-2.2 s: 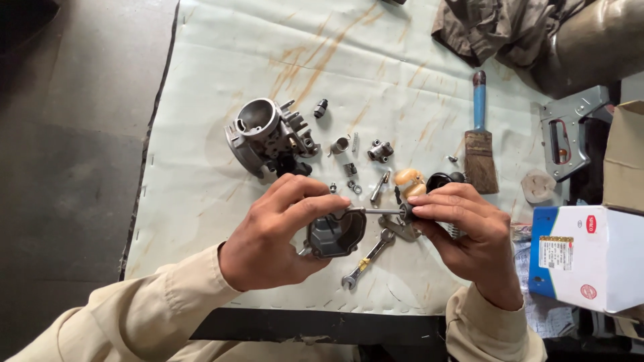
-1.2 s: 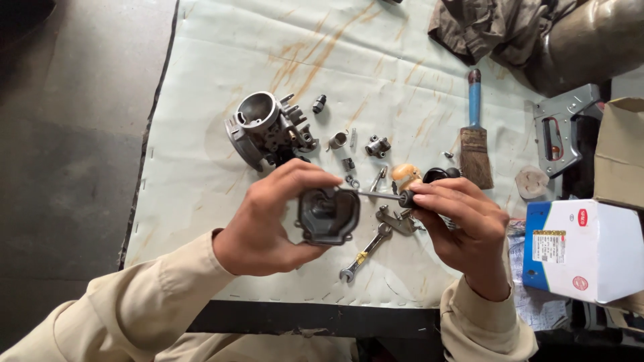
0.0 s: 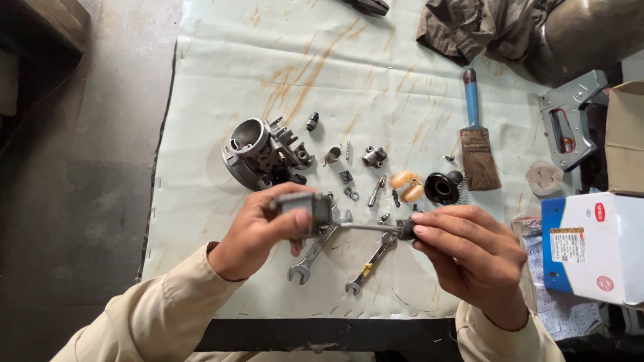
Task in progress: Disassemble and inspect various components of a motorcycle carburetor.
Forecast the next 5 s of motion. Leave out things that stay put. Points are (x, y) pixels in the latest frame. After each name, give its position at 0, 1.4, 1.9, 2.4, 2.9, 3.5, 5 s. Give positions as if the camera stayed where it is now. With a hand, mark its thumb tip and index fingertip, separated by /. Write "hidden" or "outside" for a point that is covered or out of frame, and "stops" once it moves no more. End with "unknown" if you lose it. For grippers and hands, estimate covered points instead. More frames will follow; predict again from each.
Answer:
grey metal carburetor float bowl: (304, 213) (311, 214) (318, 222) stops
black-handled screwdriver: (406, 229) (389, 222) (395, 224) stops
left hand: (306, 222)/(317, 203) (305, 196)/(315, 241) (308, 207)/(320, 201) (307, 209)/(321, 198) stops
right hand: (412, 234)/(421, 223) (395, 226)/(403, 217) (396, 231)/(406, 212) (394, 233)/(404, 214) (392, 234)/(403, 214) (389, 238)/(405, 217) (396, 238)/(412, 213)

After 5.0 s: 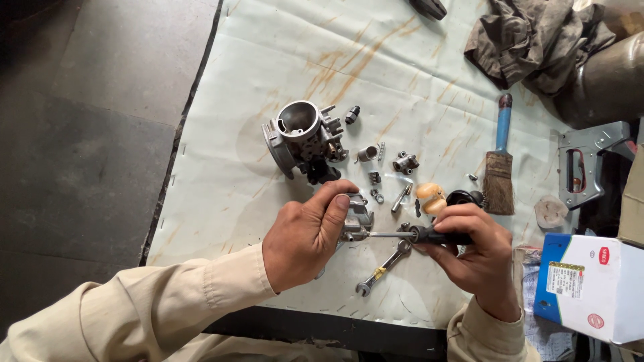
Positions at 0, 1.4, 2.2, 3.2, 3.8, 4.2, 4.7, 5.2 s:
right hand: (418, 244)/(439, 223) (421, 248)/(435, 215) (422, 241)/(428, 216) (423, 240)/(427, 217) (413, 251)/(426, 218) (418, 252)/(421, 222) stops

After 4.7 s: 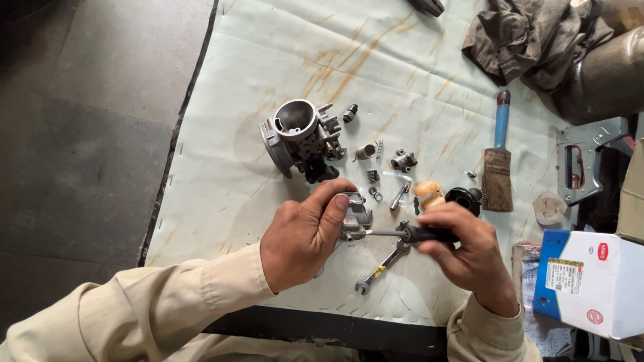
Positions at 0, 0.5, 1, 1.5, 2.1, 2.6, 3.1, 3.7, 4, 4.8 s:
right hand: (418, 246)/(423, 222) (424, 242)/(421, 223) (418, 254)/(422, 225) (411, 258)/(424, 231) (411, 253)/(428, 228) (411, 250)/(424, 229) (411, 250)/(425, 228) (415, 248)/(415, 223) (413, 248)/(424, 227) (393, 250)/(401, 222)

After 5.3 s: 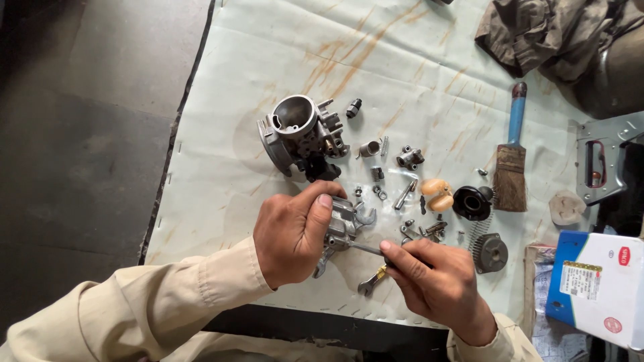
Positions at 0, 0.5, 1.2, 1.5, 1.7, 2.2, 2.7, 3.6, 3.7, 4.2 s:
grey metal carburetor float bowl: (337, 220) (339, 222) (338, 221) (337, 222) (338, 223) (348, 214) (363, 213) (386, 260) (385, 260) (386, 266)
black-handled screwdriver: (392, 255) (388, 255) (385, 255) (384, 255) (384, 256) (410, 243) (382, 266) (391, 270) (391, 269) (400, 273)
left hand: (326, 194)/(342, 197) (327, 196)/(342, 196) (327, 196)/(339, 193) (326, 197)/(339, 193) (327, 198)/(339, 192) (346, 197)/(347, 188) (358, 226)/(353, 195) (349, 255)/(380, 259) (356, 254)/(383, 254) (360, 264)/(374, 224)
right hand: (386, 265)/(384, 240) (388, 266)/(379, 240) (386, 269)/(374, 240) (385, 269)/(371, 242) (385, 271)/(371, 243) (412, 261)/(406, 239) (391, 287)/(386, 268) (374, 294)/(405, 227) (369, 292)/(403, 228) (376, 303)/(403, 237)

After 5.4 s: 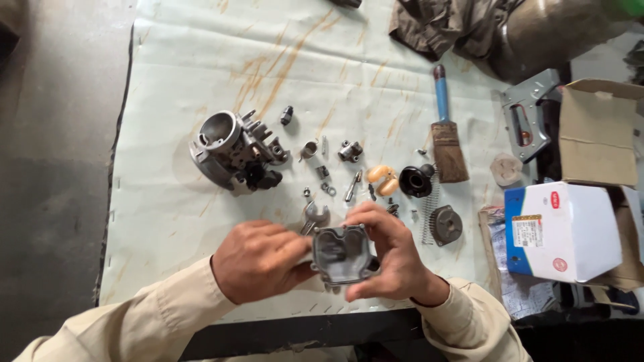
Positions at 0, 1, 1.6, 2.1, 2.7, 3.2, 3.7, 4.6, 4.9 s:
grey metal carburetor float bowl: (341, 254) (388, 124) stops
black-handled screwdriver: (370, 263) (332, 261) (329, 253) stops
small metal valve housing: (350, 151) (352, 156) (347, 164) (329, 219) (330, 221) (328, 224) (327, 235) (317, 234) (312, 227)
blue-handled paintbrush: (444, 126) (444, 126) (444, 126) (444, 126) (444, 126) (444, 126) (444, 126) (455, 122) (564, 155)
left hand: (320, 272)/(309, 248) (328, 270)/(326, 241) (314, 239)/(301, 213) (319, 239)/(315, 201) (318, 239)/(316, 202) (321, 240)/(317, 205) (326, 253)/(322, 210) (307, 259)/(323, 214) (302, 250)/(319, 207)
right hand: (351, 298)/(345, 221) (363, 159)/(351, 139) (347, 189)/(342, 160) (331, 238)/(332, 209) (329, 241)/(331, 211) (335, 242)/(333, 211) (341, 245)/(319, 217) (445, 130)/(467, 113) (549, 158)/(575, 143)

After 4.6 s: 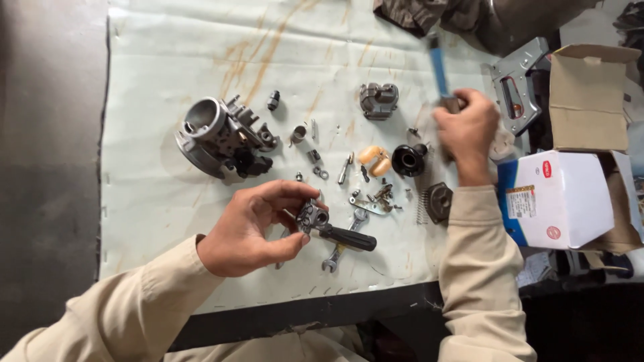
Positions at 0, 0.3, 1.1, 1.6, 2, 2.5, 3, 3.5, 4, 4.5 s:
black-handled screwdriver: (328, 231) (328, 231) (328, 231) (328, 231) (328, 231) (328, 231) (357, 202) (342, 203) (334, 212) (333, 210)
small metal valve housing: (313, 216) (307, 209) (300, 207) (300, 208) (302, 215) (312, 270) (298, 210) stops
blue-handled paintbrush: (448, 101) (552, 121) (409, 182) (395, 198) (536, 131) (478, 150) (468, 156) stops
left hand: (303, 240)/(317, 196) (298, 231)/(313, 189) (300, 228)/(308, 195) (300, 229)/(307, 195) (289, 239)/(310, 202) (291, 289)/(317, 240) (292, 231)/(303, 201) (301, 229)/(305, 208) stops
right hand: (438, 109)/(459, 91) (537, 125)/(562, 108) (373, 207)/(389, 174) (362, 216)/(375, 187) (507, 141)/(530, 129) (435, 170)/(452, 141) (355, 226)/(350, 213) (338, 219)/(334, 203) (334, 232)/(319, 208) (332, 230)/(317, 205)

